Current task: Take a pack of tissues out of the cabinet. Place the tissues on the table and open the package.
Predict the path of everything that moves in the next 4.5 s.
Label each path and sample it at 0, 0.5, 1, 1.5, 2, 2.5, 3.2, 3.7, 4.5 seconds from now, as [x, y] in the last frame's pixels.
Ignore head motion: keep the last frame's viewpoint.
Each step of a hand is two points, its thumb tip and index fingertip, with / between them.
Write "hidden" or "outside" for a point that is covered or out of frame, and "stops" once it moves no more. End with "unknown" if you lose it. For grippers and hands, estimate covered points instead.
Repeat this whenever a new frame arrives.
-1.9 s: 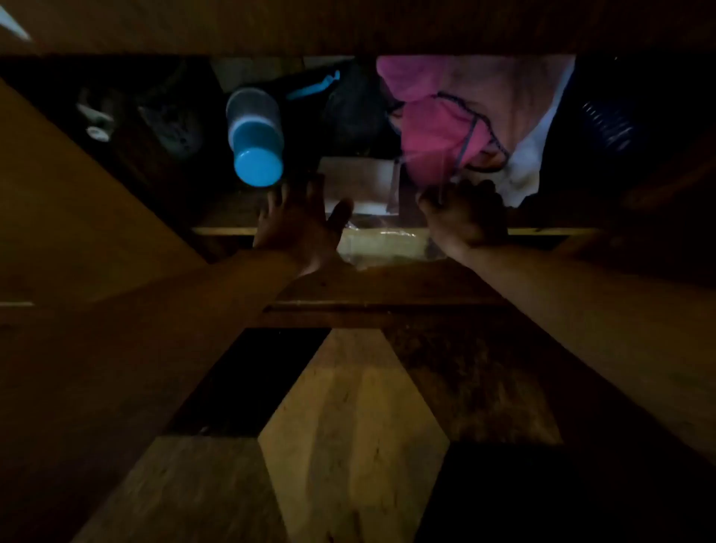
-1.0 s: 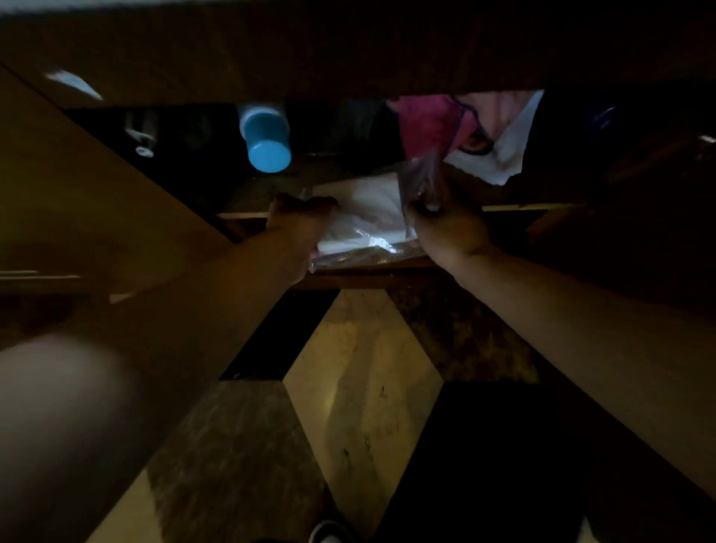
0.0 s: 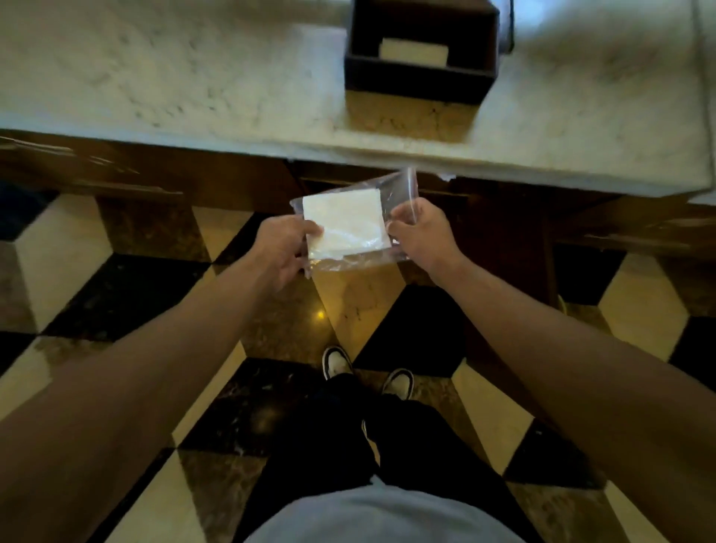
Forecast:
clear plastic zip bag: [356, 223] [309, 142] [293, 77] [288, 85] [281, 94] [272, 54] outside outside [303, 21]
stack of white tissues: [347, 223] [290, 142] [278, 72] [273, 74] [268, 79] [242, 32] outside outside [291, 15]
left hand: [317, 230]/[315, 223] [259, 137]/[260, 143] [250, 69]/[246, 70] [238, 66]/[246, 81] [236, 69]/[226, 70] [313, 15]/[303, 44] outside outside outside/[291, 11]
right hand: [386, 221]/[390, 213] [352, 131]/[349, 130] [331, 70]/[329, 68] [323, 69]/[318, 72] [318, 81]/[312, 93] [314, 34]/[307, 46] outside outside outside

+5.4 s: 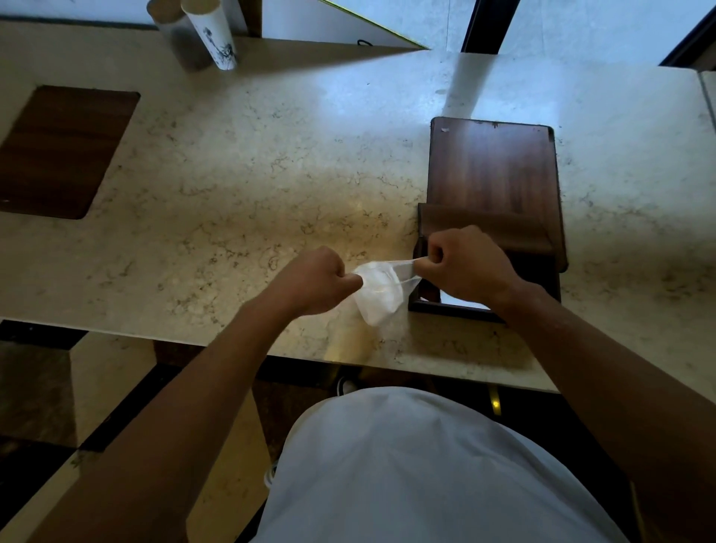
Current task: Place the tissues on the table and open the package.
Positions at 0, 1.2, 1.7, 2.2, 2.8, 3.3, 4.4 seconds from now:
clear plastic zip bag: [384, 291] [381, 292] [383, 269] [388, 275] [385, 272] [381, 274] [342, 268]
stack of white tissues: [378, 292] [374, 301] [350, 271] [360, 277] [369, 276] [370, 276] [425, 266]
left hand: [354, 279]/[331, 292] [359, 250]/[359, 277] [345, 258]/[353, 259] [361, 272]/[368, 260] [370, 268]/[370, 256] [368, 261]/[369, 254] [316, 262]/[316, 260]
right hand: [415, 261]/[439, 273] [394, 291]/[380, 267] [407, 269]/[392, 241] [404, 279]/[410, 286] [391, 271]/[396, 269] [382, 281]/[389, 273] [441, 265]/[441, 249]

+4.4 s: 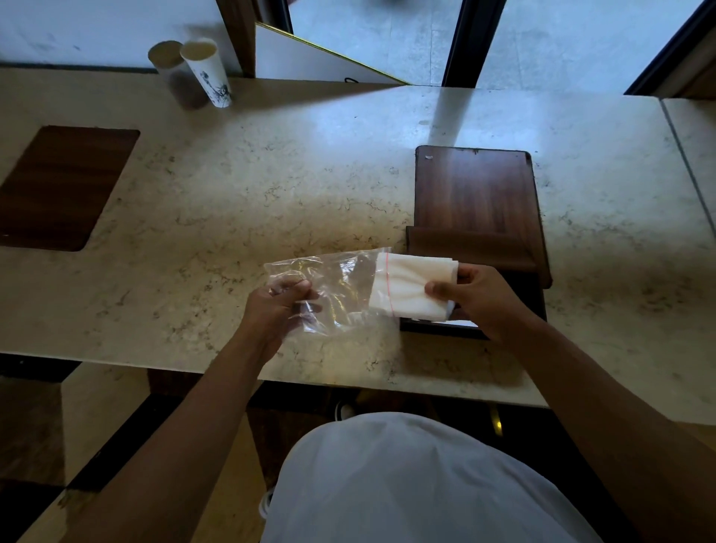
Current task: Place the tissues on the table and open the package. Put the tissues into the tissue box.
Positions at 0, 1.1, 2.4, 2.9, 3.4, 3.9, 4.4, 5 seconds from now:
clear plastic zip bag: [333, 291] [339, 319] [375, 315] stops
stack of white tissues: [413, 287] [402, 290] [463, 306] [451, 303] [451, 309] stops
left hand: [307, 287]/[308, 285] [341, 348]/[354, 386] [458, 291]/[448, 286] [442, 291]/[440, 293] [442, 305]/[428, 296] [446, 304]/[430, 297] [447, 304]/[431, 296] [429, 257]/[426, 259]
right hand: [427, 286]/[428, 270] [411, 288]/[419, 277] [494, 300]/[493, 293] [476, 301]/[476, 299] [480, 308]/[483, 298] [484, 310]/[499, 302] [481, 312]/[495, 301] [530, 257]/[526, 260]

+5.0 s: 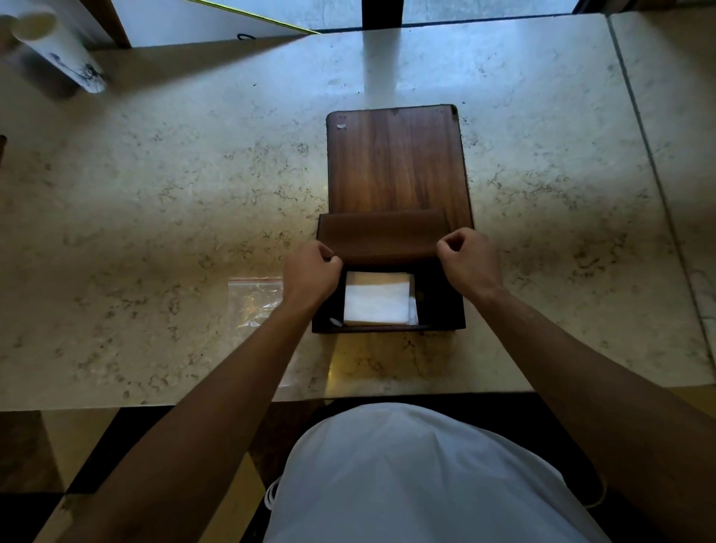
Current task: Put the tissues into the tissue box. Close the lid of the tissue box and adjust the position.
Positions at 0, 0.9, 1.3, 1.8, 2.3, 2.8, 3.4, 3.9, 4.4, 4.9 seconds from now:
dark brown tissue box with hinged lid: [388, 278] [386, 276] [388, 287] [390, 295] [388, 297] [388, 297] [389, 296] [392, 296] [387, 268] [394, 279]
left hand: [334, 255]/[334, 256] [309, 220]/[316, 230] [301, 244]/[304, 252] [307, 287]/[307, 289] [311, 291]/[313, 293] [312, 288]/[313, 293] [322, 262]/[329, 289] [319, 252]/[327, 287] [306, 267]/[310, 253] [323, 294]/[316, 267]
right hand: [443, 241]/[441, 243] [462, 216]/[457, 225] [472, 237]/[467, 245] [465, 277]/[465, 278] [469, 282]/[464, 284] [460, 285]/[458, 287] [462, 262]/[449, 281] [461, 243]/[451, 277] [459, 263]/[456, 259] [466, 282]/[472, 255]

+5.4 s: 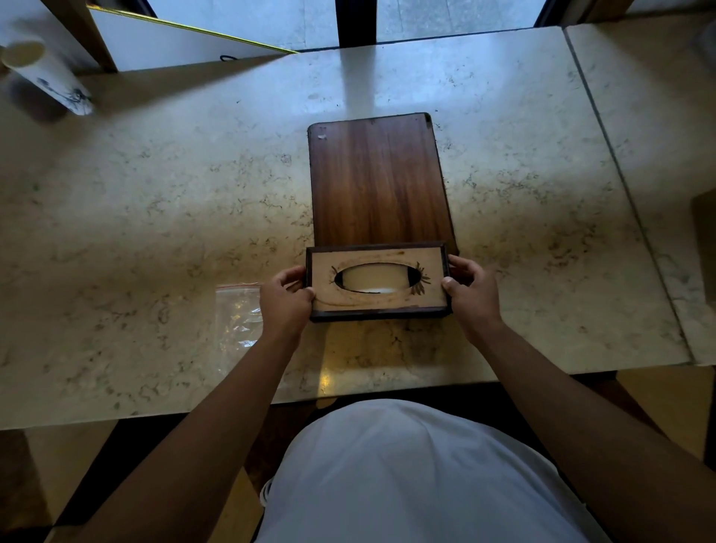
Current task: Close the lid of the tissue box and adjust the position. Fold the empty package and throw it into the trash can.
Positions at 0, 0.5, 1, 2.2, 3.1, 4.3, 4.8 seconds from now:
left hand: [310, 295]/[304, 270] [308, 302]/[300, 278] [313, 304]/[309, 280] [275, 310]/[269, 297] [213, 335]/[212, 330] [216, 330]/[227, 328] [211, 326]/[217, 334]
right hand: [447, 279]/[450, 257] [446, 280]/[446, 258] [450, 285]/[450, 260] [370, 267]/[364, 239] [276, 329]/[286, 323] [279, 319]/[271, 318] [274, 326]/[265, 324]

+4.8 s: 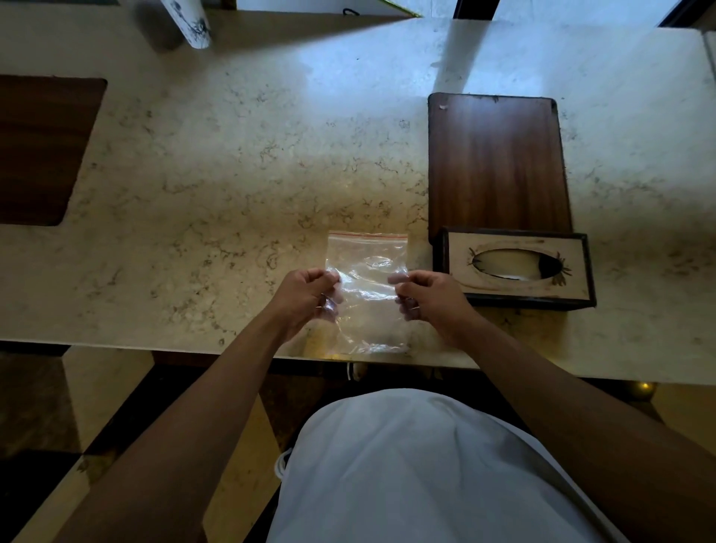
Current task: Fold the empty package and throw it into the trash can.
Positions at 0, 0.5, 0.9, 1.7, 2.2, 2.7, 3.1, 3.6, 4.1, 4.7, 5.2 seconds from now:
clear plastic zip bag: [367, 292] [369, 293] [368, 289] [357, 284] [363, 284] [372, 277] [369, 283] [380, 278] [411, 270] [571, 309] outside
left hand: [339, 276]/[342, 285] [332, 280]/[343, 274] [334, 279]/[343, 276] [337, 293]/[350, 287] [339, 300]/[356, 293] [338, 288]/[347, 277] [338, 275]/[342, 269] [358, 273]/[353, 258] [390, 273]/[391, 268] [524, 293]/[523, 289] outside
right hand: [400, 285]/[391, 283] [406, 268]/[393, 265] [408, 266]/[397, 264] [393, 264]/[393, 261] [409, 247]/[403, 251] [405, 277]/[398, 264] [417, 262]/[404, 262] [424, 254]/[409, 250] [432, 279]/[437, 256] [565, 313]/[572, 298] outside

